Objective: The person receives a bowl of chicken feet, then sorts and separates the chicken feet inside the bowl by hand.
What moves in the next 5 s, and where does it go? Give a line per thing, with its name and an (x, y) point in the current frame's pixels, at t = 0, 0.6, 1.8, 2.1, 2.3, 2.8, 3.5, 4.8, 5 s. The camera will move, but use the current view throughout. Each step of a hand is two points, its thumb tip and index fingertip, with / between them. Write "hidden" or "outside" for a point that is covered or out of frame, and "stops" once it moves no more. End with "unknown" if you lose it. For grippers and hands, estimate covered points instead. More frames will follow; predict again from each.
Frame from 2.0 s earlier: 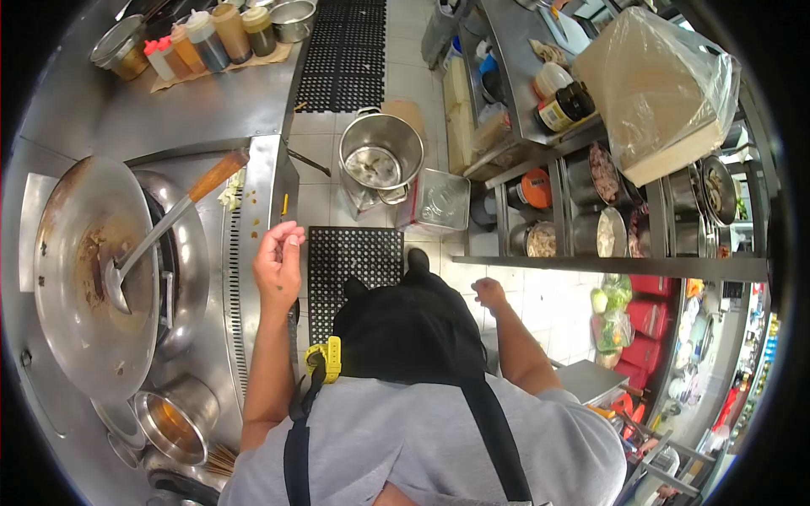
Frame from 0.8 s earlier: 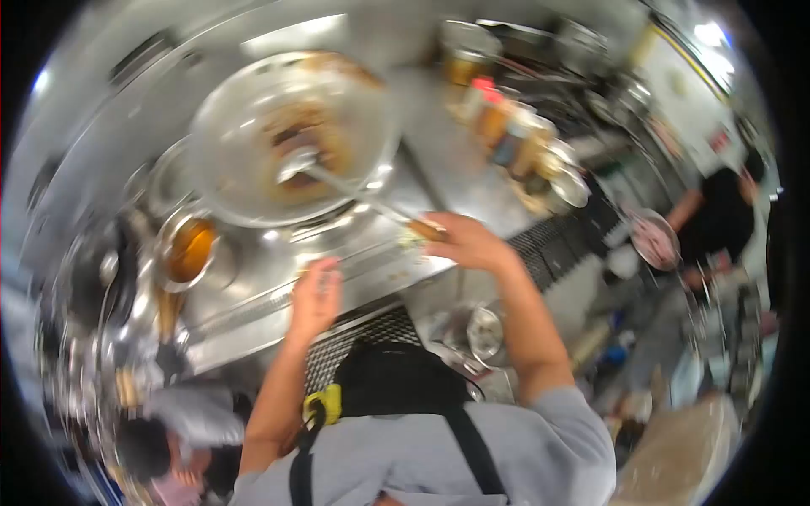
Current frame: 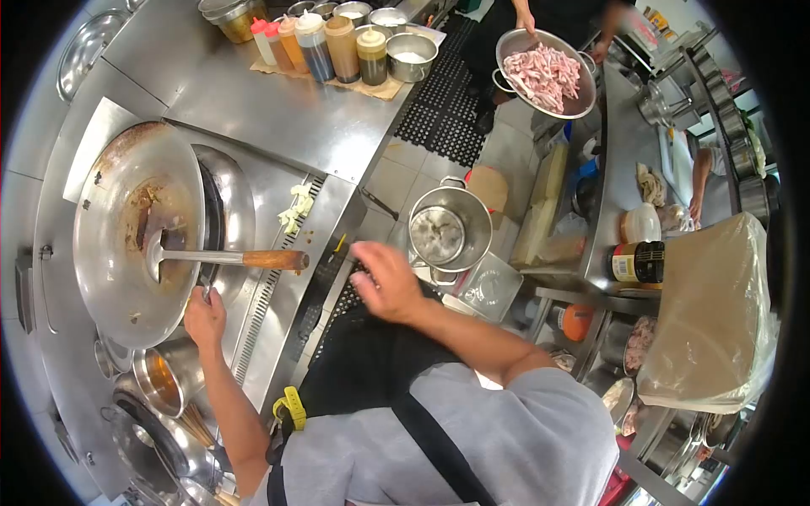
steel two-handled bowl of chicken feet: (545, 73) (545, 73) (260, 200) (268, 193) stops
pile of raw chicken feet: (543, 75) (543, 75) (258, 203) (268, 197) stops
right hand: (356, 278)/(356, 244) (438, 273)/(450, 263) (338, 181)/(332, 193) (381, 250)/(383, 248) (404, 273)/(410, 263) (420, 282)/(424, 275) (446, 286)/(448, 287) (438, 282)/(440, 283) (438, 282)/(440, 283)

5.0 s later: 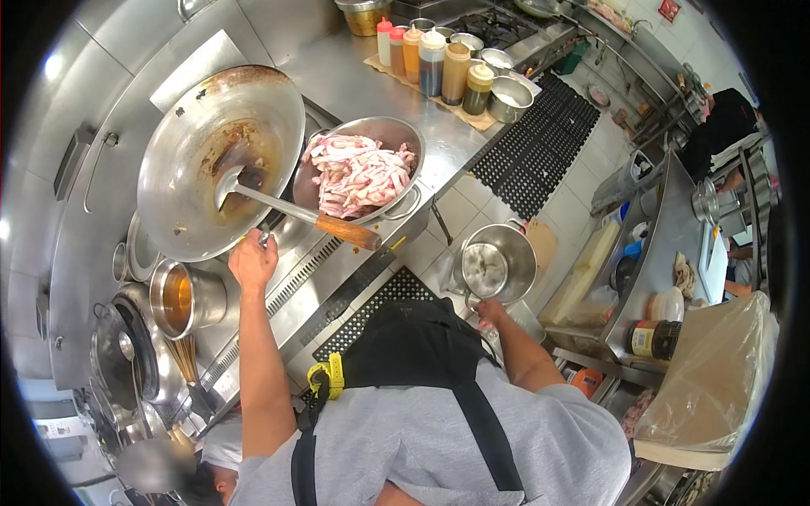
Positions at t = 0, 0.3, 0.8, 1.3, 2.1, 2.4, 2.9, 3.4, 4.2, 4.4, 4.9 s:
pile of raw chicken feet: (358, 175) (358, 175) (358, 175) (342, 170) (354, 175) (355, 177) (350, 177) (349, 175) (352, 174) (354, 173) (358, 173)
right hand: (472, 311)/(474, 313) (472, 309)/(473, 311) (400, 187)/(405, 171) (349, 209)/(352, 168) (343, 171)/(365, 155) (348, 167)/(366, 153) (343, 182)/(359, 159) (371, 199)/(351, 162) (375, 177)/(345, 161) (377, 173)/(344, 160) (383, 155)/(367, 144)

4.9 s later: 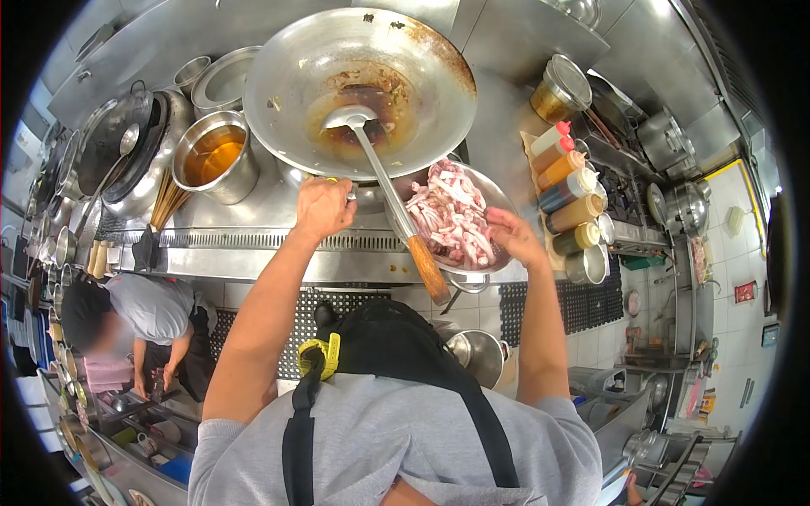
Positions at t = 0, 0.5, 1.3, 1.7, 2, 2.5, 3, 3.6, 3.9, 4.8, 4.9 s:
right hand: (492, 232)/(487, 210) (459, 252)/(469, 229) (478, 243)/(476, 229) (484, 235)/(478, 221) (479, 234)/(480, 217) (448, 247)/(471, 212) (456, 235)/(475, 222) (500, 198)/(497, 203) (464, 227)/(482, 208) (460, 218)/(474, 208) (467, 214)/(479, 206)

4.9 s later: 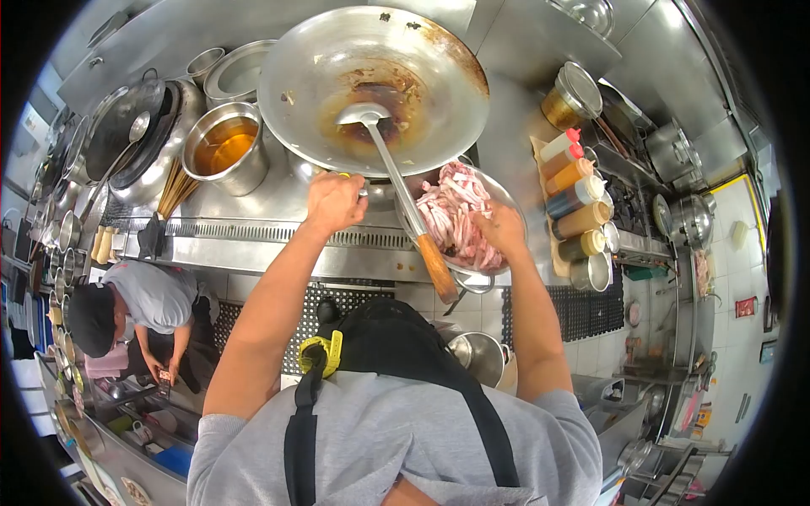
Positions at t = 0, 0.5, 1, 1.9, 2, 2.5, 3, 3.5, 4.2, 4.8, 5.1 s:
right hand: (476, 215)/(488, 209) (507, 204)/(519, 193) (482, 236)/(491, 225) (508, 215)/(509, 216) (516, 206)/(519, 208) (460, 242)/(489, 212) (464, 252)/(491, 213) (472, 250)/(489, 214) (465, 229)/(482, 217) (467, 228)/(480, 214) (490, 218)/(492, 214)

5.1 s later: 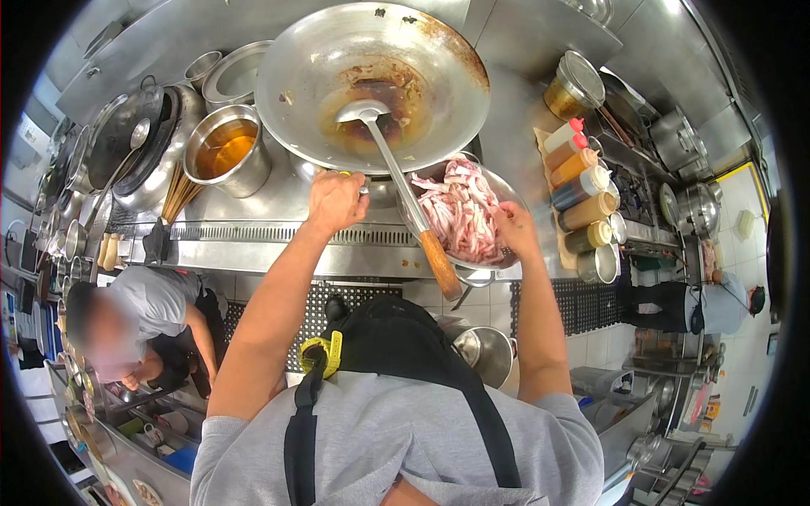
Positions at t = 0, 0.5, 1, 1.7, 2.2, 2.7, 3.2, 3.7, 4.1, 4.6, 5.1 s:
right hand: (493, 212)/(495, 208) (487, 227)/(485, 216) (491, 223)/(487, 212) (472, 224)/(478, 200) (470, 225)/(474, 208) (466, 226)/(474, 209) (462, 226)/(471, 210) (472, 226)/(478, 208) (503, 215)/(508, 204) (456, 221)/(468, 203) (462, 219)/(466, 211)

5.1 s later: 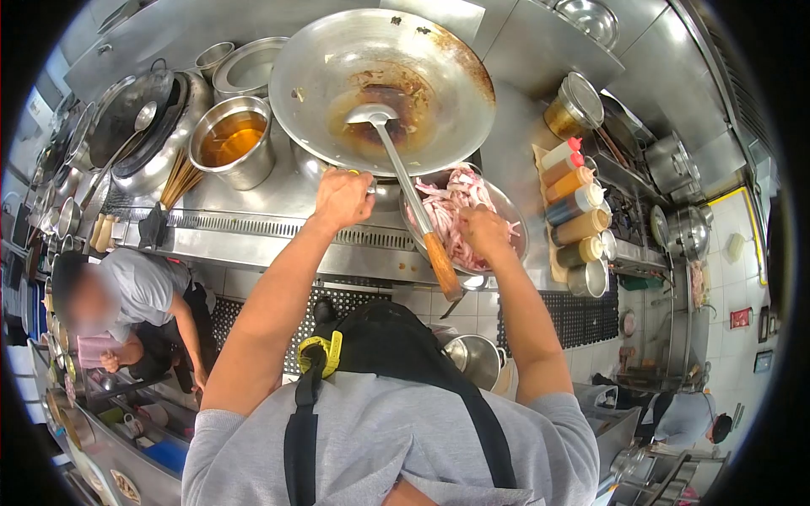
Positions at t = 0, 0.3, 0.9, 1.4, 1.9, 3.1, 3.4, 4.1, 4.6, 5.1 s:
right hand: (462, 226)/(466, 218) (471, 224)/(474, 218) (466, 235)/(458, 209) (472, 252)/(469, 224) (466, 235)/(474, 228) (475, 241)/(477, 224) (498, 253)/(494, 230) (498, 239)/(503, 229) (492, 239)/(495, 223) (493, 232)/(494, 232)

